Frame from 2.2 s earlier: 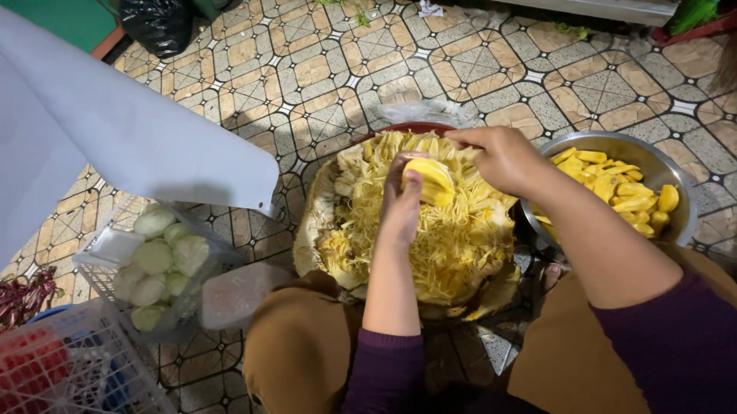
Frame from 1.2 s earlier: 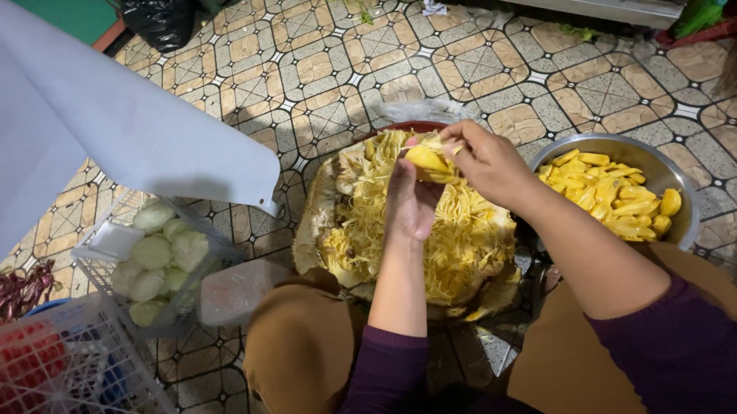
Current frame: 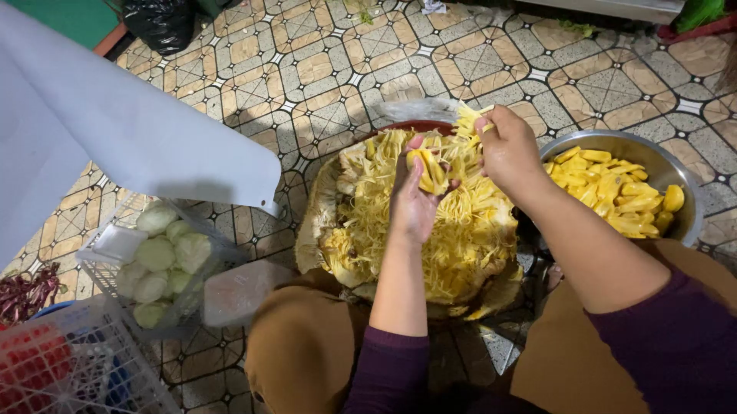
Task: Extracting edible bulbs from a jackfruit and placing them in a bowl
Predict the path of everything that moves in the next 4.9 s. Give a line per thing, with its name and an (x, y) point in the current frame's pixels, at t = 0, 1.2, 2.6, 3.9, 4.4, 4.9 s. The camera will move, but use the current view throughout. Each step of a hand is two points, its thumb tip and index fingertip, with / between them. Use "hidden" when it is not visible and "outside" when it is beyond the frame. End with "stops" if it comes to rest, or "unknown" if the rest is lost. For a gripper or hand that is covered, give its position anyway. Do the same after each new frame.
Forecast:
yellow jackfruit bulb: (428, 171) (390, 180) (410, 180) hidden hidden hidden
left hand: (418, 158)/(425, 141) (400, 170)/(376, 158) (393, 159)/(398, 148) (454, 210)/(449, 202) (452, 221)/(451, 218) (457, 220)/(452, 221)
right hand: (481, 120)/(473, 131) (475, 177)/(464, 164) (434, 174)/(436, 164) (480, 209)/(482, 210) (471, 208)/(467, 211) (460, 203)/(462, 203)

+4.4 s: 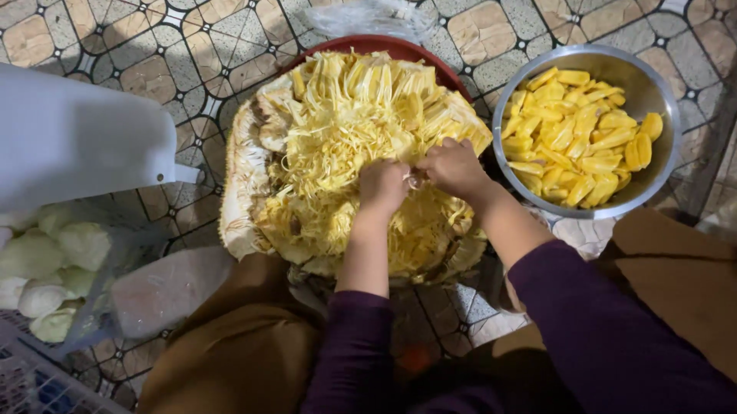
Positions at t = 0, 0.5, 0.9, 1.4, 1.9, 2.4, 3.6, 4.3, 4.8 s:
slender yellow jackfruit bulb: (419, 173) (417, 173) (423, 176) (490, 111) hidden hidden hidden hidden hidden
left hand: (407, 185)/(406, 180) (413, 189)/(407, 189) (406, 174)/(410, 174) (369, 177)/(369, 151) (381, 183)/(333, 144) (377, 187)/(340, 134) (367, 117)/(339, 107) stops
right hand: (429, 171)/(424, 173) (415, 166)/(418, 164) (428, 145)/(415, 143) (478, 127)/(496, 120) (411, 127)/(408, 106) (336, 108)/(351, 67) (363, 100)/(348, 76) (348, 87)/(311, 93) (296, 99)/(300, 76)

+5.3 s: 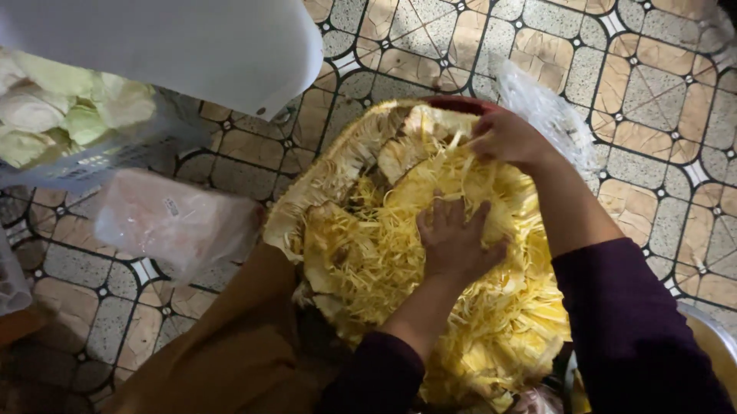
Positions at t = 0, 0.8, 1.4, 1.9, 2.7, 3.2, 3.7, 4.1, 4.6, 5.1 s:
opened jackfruit with yellow fibres: (426, 247) (426, 247) (426, 247) (426, 247) (426, 247) (433, 243) (441, 248) (459, 248) (450, 251) (448, 247)
fibrous cluster of jackfruit bulbs: hidden hidden hidden (489, 140) (496, 152) (502, 161) (580, 186) (571, 204) (669, 201) (643, 231)
left hand: (504, 245)/(485, 208) (506, 241)/(486, 201) (506, 241)/(480, 209) (472, 174)/(468, 152) (480, 182)/(457, 152) (507, 175)/(476, 160) (543, 218)/(543, 189) (574, 226)/(578, 180) (544, 221)/(552, 183) (561, 217)/(551, 202)
right hand: (463, 153)/(467, 143) (526, 230)/(532, 221) (482, 145)/(505, 126) (482, 171)/(493, 151) (441, 143)/(467, 139) (502, 185)/(487, 151) (600, 198)/(559, 185) (562, 233)/(552, 203) (685, 194)/(644, 170) (590, 234)/(584, 188)

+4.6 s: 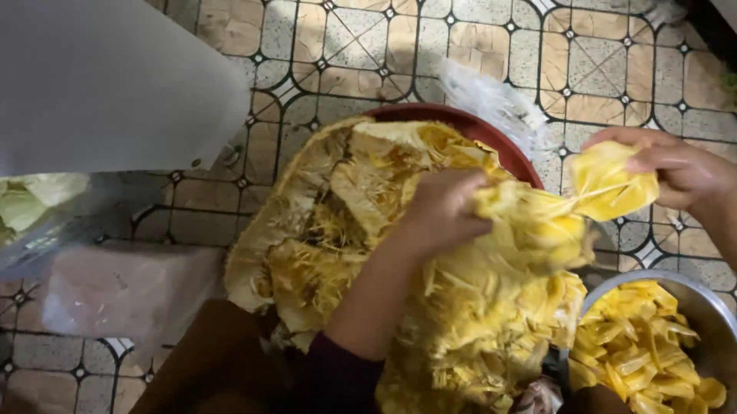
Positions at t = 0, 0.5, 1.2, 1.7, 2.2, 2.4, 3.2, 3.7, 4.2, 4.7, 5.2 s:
opened jackfruit with yellow fibres: (415, 265) (412, 262) (406, 260) (402, 281) stops
fibrous cluster of jackfruit bulbs: (613, 179) (593, 214) (585, 207) (579, 205) (573, 359) outside outside outside outside outside outside
left hand: (491, 225)/(494, 182) (502, 220)/(492, 205) (477, 218)/(481, 181) (412, 197)/(398, 140) (543, 330)/(567, 318) (509, 398)/(559, 376) outside/(476, 352) outside outside outside outside
right hand: (625, 171)/(584, 150) (540, 229)/(532, 177) (539, 186)/(534, 194) (572, 210)/(558, 176) (627, 371)/(626, 315) outside outside outside outside outside outside

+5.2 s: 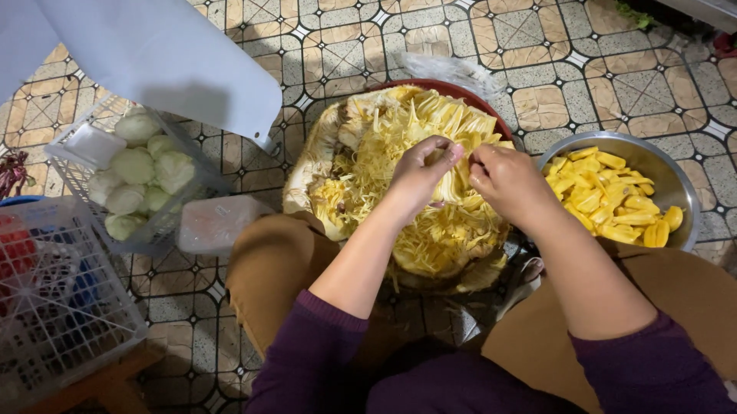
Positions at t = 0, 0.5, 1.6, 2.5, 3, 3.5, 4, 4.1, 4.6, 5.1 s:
fibrous cluster of jackfruit bulbs: (451, 178) (448, 181) (426, 153) (459, 145) (469, 148) (534, 133) (427, 145) (431, 143) (449, 159) (435, 148)
small yellow jackfruit bulb: (466, 170) (463, 172) (491, 156) hidden hidden hidden hidden hidden hidden hidden
left hand: (461, 145)/(458, 152) (448, 143)/(447, 147) (438, 155)/(443, 149) (459, 144)/(459, 125) (451, 132)/(435, 140) (340, 106)/(339, 110) (414, 131)/(431, 114) (413, 131)/(432, 110) (434, 135)/(433, 134) (423, 121)/(432, 118)
right hand: (470, 168)/(476, 167) (491, 157)/(492, 124) (503, 165)/(504, 173) (454, 172)/(457, 135) (453, 172)/(469, 144) (499, 140)/(525, 126) (442, 150)/(439, 153) (451, 143)/(448, 141) (471, 137)/(476, 140) (453, 141)/(447, 134)

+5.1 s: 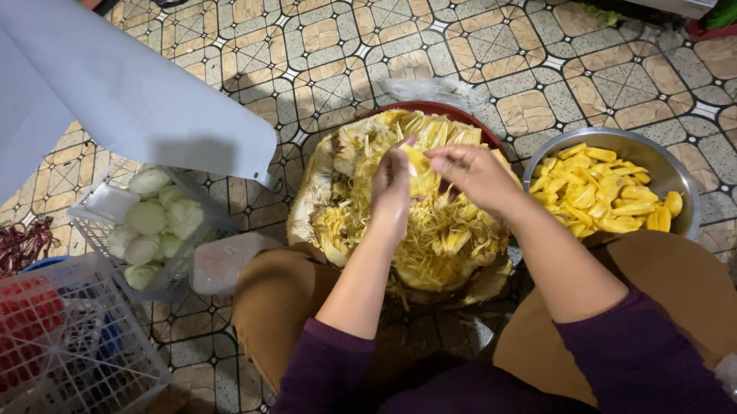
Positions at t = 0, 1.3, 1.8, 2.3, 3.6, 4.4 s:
fibrous cluster of jackfruit bulbs: (419, 169) (417, 193) (386, 193) (395, 171) (431, 176) (430, 167)
oblong yellow jackfruit bulb: hidden (435, 152) (472, 135) (440, 160) hidden hidden
left hand: (402, 146)/(413, 142) (426, 159)/(429, 186) (389, 142)/(396, 157) (412, 155)/(418, 157) (422, 163)/(420, 159) (408, 155)/(409, 152)
right hand: (435, 160)/(429, 155) (453, 168)/(430, 153) (472, 145)/(477, 126) (438, 178)/(445, 156) (427, 179)/(435, 167) (473, 162)/(454, 148)

